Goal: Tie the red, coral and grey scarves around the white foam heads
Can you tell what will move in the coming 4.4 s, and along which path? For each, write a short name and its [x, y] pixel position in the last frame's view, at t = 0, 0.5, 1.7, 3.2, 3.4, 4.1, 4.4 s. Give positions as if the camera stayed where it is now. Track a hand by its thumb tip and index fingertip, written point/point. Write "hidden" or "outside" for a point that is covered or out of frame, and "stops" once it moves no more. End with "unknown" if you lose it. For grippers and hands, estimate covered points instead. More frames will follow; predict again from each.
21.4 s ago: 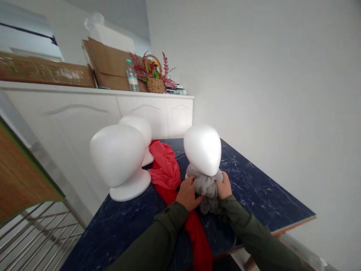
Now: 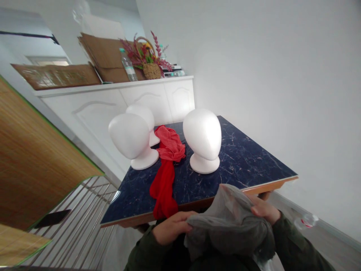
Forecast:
grey scarf: [228, 224] [233, 233] [190, 208] [209, 177] [207, 177] [201, 177] [199, 176]
right hand: [254, 212]/[225, 195] [254, 220]/[227, 204] [258, 201]/[251, 200] [227, 160]/[229, 154] [226, 160]/[227, 156] [211, 170]/[213, 167] unknown

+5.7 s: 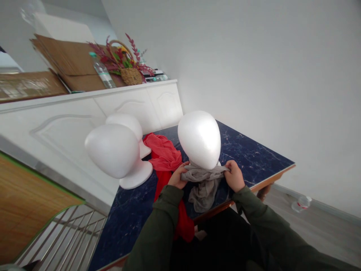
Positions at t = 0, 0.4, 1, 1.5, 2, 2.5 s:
grey scarf: [204, 184] [204, 184] [203, 182] [203, 183] [206, 153] [207, 136]
white foam head: [200, 142] [200, 142] [200, 142] [200, 142] [203, 121] [204, 111]
left hand: [187, 171]/[188, 163] [191, 170]/[191, 169] [185, 167]/[191, 166] [194, 171]/[192, 163] [188, 164]/[187, 161] [192, 168]/[190, 166]
right hand: [227, 172]/[225, 167] [223, 171]/[219, 163] [225, 170]/[223, 158] [219, 167]/[220, 158] unknown

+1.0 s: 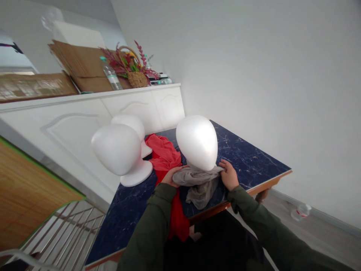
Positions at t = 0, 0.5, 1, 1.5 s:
grey scarf: [200, 183] [201, 184] [205, 155] [207, 139]
white foam head: [197, 145] [197, 145] [203, 124] [205, 114]
left hand: [184, 168]/[190, 167] [193, 172]/[190, 164] [186, 165]/[186, 163] [190, 169]/[188, 167]

